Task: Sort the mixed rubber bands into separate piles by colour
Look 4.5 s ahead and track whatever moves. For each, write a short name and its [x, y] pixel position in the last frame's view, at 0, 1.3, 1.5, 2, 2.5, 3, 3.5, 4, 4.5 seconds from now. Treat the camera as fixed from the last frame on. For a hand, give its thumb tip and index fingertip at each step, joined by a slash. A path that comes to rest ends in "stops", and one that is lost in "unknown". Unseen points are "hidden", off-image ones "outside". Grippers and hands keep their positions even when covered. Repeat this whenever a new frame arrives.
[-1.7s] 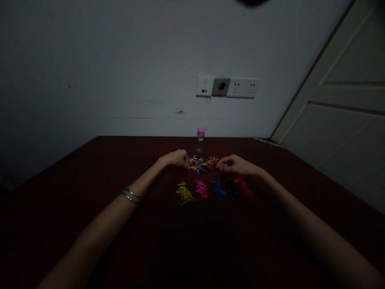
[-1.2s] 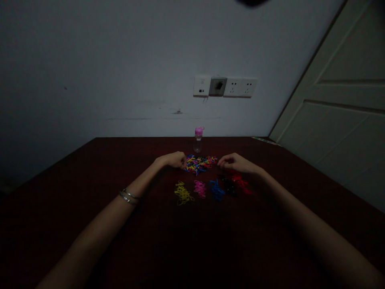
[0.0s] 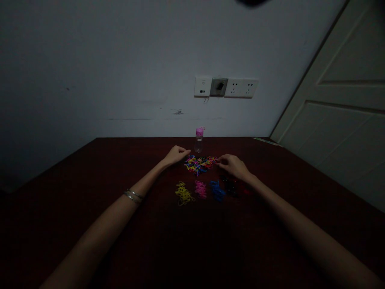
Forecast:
red rubber band: [216, 163] [237, 170] hidden hidden hidden hidden hidden hidden hidden
black rubber band: hidden hidden hidden hidden [198, 170] [220, 163] [216, 162] [214, 163] [222, 169]
left hand: [191, 151]/[189, 159] [190, 156]/[189, 158] [192, 162]/[193, 162] [192, 173]/[195, 173] [196, 169]/[198, 171] [217, 162]/[219, 163] [213, 163]/[215, 164] [211, 163]/[212, 165] [220, 168]/[222, 169]
right hand: [219, 164]/[218, 162] [239, 169]/[238, 171] [236, 164]/[235, 166] [232, 164]/[232, 165] [233, 163]/[231, 163] [234, 160]/[231, 159] [218, 165]/[215, 162] [218, 164]/[216, 161] [234, 156]/[231, 157]

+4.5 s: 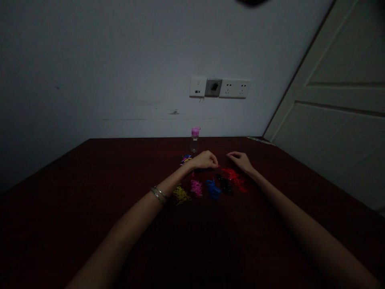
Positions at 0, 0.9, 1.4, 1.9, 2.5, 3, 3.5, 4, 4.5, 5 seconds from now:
blue rubber band: hidden hidden hidden hidden hidden hidden [205, 163] [205, 163] [211, 178] hidden
left hand: [216, 167]/[217, 168] [180, 150]/[182, 149] unknown
right hand: [229, 156]/[227, 156] [228, 159]/[225, 158] [215, 167]/[211, 164] [214, 167]/[210, 166] [213, 164]/[209, 161] [211, 164]/[208, 160] [209, 165]/[206, 157] [210, 166]/[207, 158] [214, 178]/[206, 169] [218, 169]/[210, 161]

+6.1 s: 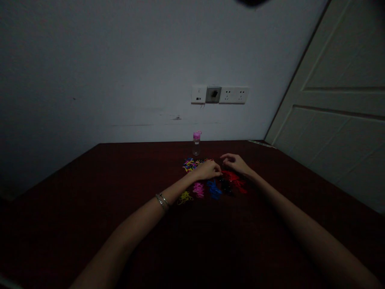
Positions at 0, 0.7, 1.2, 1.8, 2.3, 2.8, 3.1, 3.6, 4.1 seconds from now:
yellow rubber band: hidden hidden hidden [204, 154] [202, 157] [202, 158] [203, 157] [185, 182] hidden
left hand: [221, 174]/[221, 175] [182, 150]/[182, 156] [184, 147]/[184, 153] [200, 157]/[201, 152] [200, 160]/[201, 158] [200, 159]/[199, 161] [197, 160]/[196, 162] [192, 156]/[191, 159] [186, 160]/[188, 160]
right hand: [226, 164]/[221, 160] [216, 163]/[210, 162] [212, 162]/[209, 162] [208, 155]/[204, 150] [203, 158]/[200, 153] [203, 159]/[200, 154] [205, 159]/[202, 153] [191, 182]/[181, 178] [193, 180]/[184, 178]

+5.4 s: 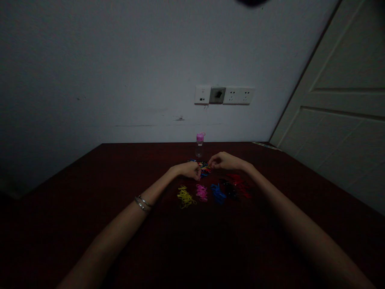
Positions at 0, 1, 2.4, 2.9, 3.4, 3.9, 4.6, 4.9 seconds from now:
blue rubber band: hidden hidden hidden [204, 170] [206, 170] [215, 186] hidden hidden
black rubber band: hidden hidden hidden [207, 169] [209, 165] [219, 167] [225, 180] hidden
left hand: [197, 180]/[199, 180] [198, 176]/[200, 178] [200, 168]/[199, 169] [204, 170]/[203, 171] [204, 170]/[204, 171] [214, 184]/[215, 185] [197, 169]/[197, 169] [197, 176]/[199, 175]
right hand: [217, 167]/[209, 168] [212, 175]/[209, 174] [213, 170]/[210, 173] [213, 170]/[209, 172] [215, 167]/[213, 169] [226, 167]/[222, 169] [232, 178]/[227, 180] [224, 173]/[217, 174]

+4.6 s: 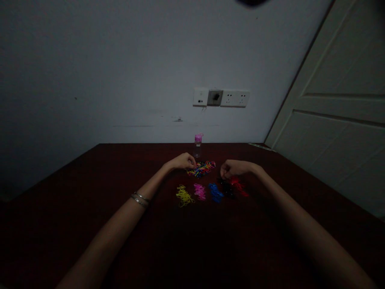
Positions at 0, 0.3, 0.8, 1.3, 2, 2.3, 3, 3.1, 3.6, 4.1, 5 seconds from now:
black rubber band: hidden hidden hidden hidden [210, 164] [219, 167] [222, 177] hidden hidden hidden hidden
left hand: [195, 168]/[196, 168] [195, 176]/[198, 174] [194, 172]/[197, 174] [196, 167]/[198, 167] [196, 167]/[197, 167] [202, 171]/[203, 171] [215, 176]/[216, 177] [214, 174]/[215, 175] [195, 164]/[196, 164] [191, 166]/[190, 167] [187, 172]/[188, 172]
right hand: [229, 177]/[224, 179] [221, 172]/[214, 173] [205, 175]/[202, 173] [204, 174]/[202, 173] [213, 162]/[210, 164] [223, 167]/[221, 169] [227, 175]/[222, 177] [226, 173]/[222, 175] [215, 172]/[210, 172] [208, 174]/[204, 175] [219, 181]/[210, 181]

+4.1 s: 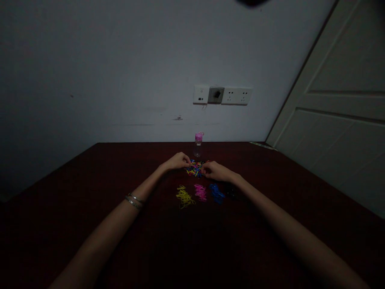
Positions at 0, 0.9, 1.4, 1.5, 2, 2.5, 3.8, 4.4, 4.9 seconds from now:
yellow rubber band: hidden hidden [186, 169] [185, 169] [178, 185] [173, 195] stops
yellow rubber band: hidden hidden hidden hidden hidden hidden [190, 171] [180, 184] hidden
left hand: [190, 166]/[190, 167] [187, 173]/[188, 173] [185, 169]/[187, 169] [183, 168]/[186, 170] [178, 184]/[179, 186] [181, 177]/[182, 180] [187, 171]/[189, 173] [182, 182]/[179, 184] [185, 168]/[186, 171]
right hand: [209, 174]/[204, 176] [220, 182]/[211, 182] [218, 178]/[210, 177] [217, 176]/[210, 176] [202, 178]/[202, 177] [201, 177]/[202, 177] [226, 172]/[218, 173] [219, 174]/[213, 175] [203, 177]/[204, 176]

